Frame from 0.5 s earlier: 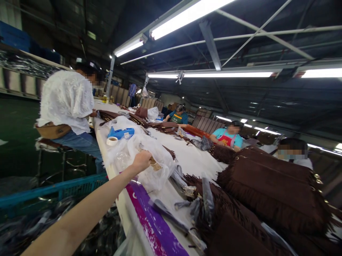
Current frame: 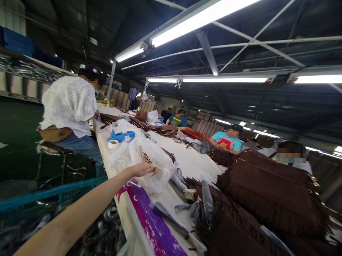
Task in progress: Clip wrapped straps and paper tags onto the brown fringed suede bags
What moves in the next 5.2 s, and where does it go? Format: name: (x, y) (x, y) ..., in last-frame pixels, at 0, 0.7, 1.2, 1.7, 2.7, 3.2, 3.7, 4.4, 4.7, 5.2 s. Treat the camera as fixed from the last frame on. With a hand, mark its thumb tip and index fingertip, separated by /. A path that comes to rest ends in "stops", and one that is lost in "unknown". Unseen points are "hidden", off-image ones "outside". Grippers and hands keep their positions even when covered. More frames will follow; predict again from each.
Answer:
brown paper tag with string: (153, 169) (212, 219) (243, 242) outside hidden hidden hidden (236, 251) stops
brown fringed suede bag: (236, 230) (236, 230) (236, 230) (236, 230) outside outside outside outside outside outside
left hand: (155, 170)/(152, 175) (220, 216)/(214, 230) (203, 217)/(200, 221) (200, 221)/(198, 221) (199, 240)/(198, 242) (200, 236)/(202, 243) (201, 235)/(203, 238) (204, 237)/(207, 237) (203, 243)/(207, 241) (206, 232)/(208, 236)

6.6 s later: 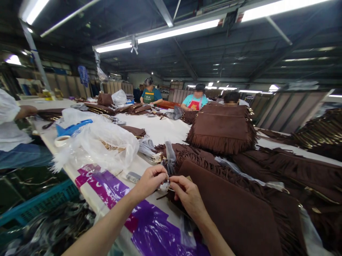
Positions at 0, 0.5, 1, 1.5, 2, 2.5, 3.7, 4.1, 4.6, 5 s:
brown paper tag with string: (188, 180) (188, 178) (188, 179) (176, 186) (174, 183) hidden (147, 228) stops
brown fringed suede bag: (231, 206) (229, 202) (228, 202) (218, 197) stops
left hand: (166, 177)/(166, 180) (171, 185)/(170, 188) (167, 182)/(166, 185) (160, 174)/(157, 178) (156, 171)/(154, 174) (165, 195)/(174, 203) (131, 181)/(137, 174) (127, 180)/(133, 170) (121, 183)/(130, 166) (121, 183)/(130, 166)
right hand: (172, 183)/(169, 184) (172, 179)/(171, 186) (174, 179)/(171, 185) (181, 190)/(176, 184) (179, 183)/(177, 186) (173, 188)/(167, 184) (161, 183)/(157, 189) (146, 178)/(144, 182) (144, 173)/(146, 182) (150, 178)/(147, 182)

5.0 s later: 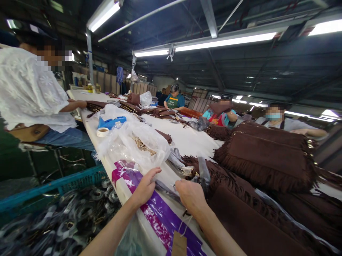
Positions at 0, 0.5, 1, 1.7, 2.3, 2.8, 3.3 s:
brown fringed suede bag: (248, 224) (248, 224) (248, 224) (248, 224) outside outside (290, 246)
left hand: (152, 185)/(161, 170) (159, 183)/(166, 176) outside outside (239, 211)/(231, 215) (229, 200)/(225, 206) (230, 198)/(225, 204)
right hand: (182, 189)/(178, 193) (231, 240)/(233, 251) outside outside outside (241, 230)/(236, 234) (235, 223)/(229, 226)

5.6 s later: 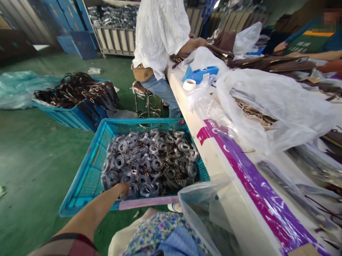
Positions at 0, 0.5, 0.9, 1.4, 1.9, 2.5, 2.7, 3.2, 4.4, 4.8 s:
coiled plastic-wrapped strap: hidden hidden (189, 168) outside outside outside outside outside stops

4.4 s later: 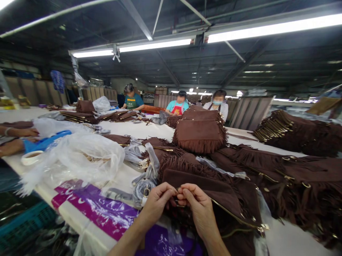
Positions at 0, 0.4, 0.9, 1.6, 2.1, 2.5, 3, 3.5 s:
brown fringed suede bag: (208, 198) (205, 197) (204, 197) (204, 198) (202, 202) stops
coiled plastic-wrapped strap: (143, 189) (143, 189) (143, 189) (143, 189) (143, 189) (144, 191) outside hidden
left hand: (175, 191)/(176, 198) (174, 195)/(172, 190) (172, 198)/(172, 194) (171, 199)/(170, 194) (161, 202)/(168, 190) (139, 200)/(147, 200) outside (171, 198)/(172, 202)
right hand: (183, 189)/(181, 189) (177, 190)/(175, 193) (174, 193)/(172, 196) (174, 197)/(171, 201) (181, 200)/(177, 194) (172, 236)/(167, 234) outside/(174, 247) unknown

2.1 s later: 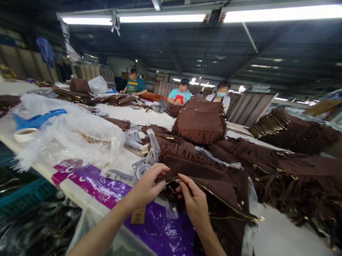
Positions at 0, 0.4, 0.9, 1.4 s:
coiled plastic-wrapped strap: (142, 171) (146, 174) (188, 238) hidden
left hand: (162, 185)/(169, 174) (140, 182)/(147, 182) (175, 237)/(182, 239) (171, 181)/(172, 185)
right hand: (181, 184)/(177, 178) (173, 213)/(167, 212) (189, 234)/(173, 222) unknown

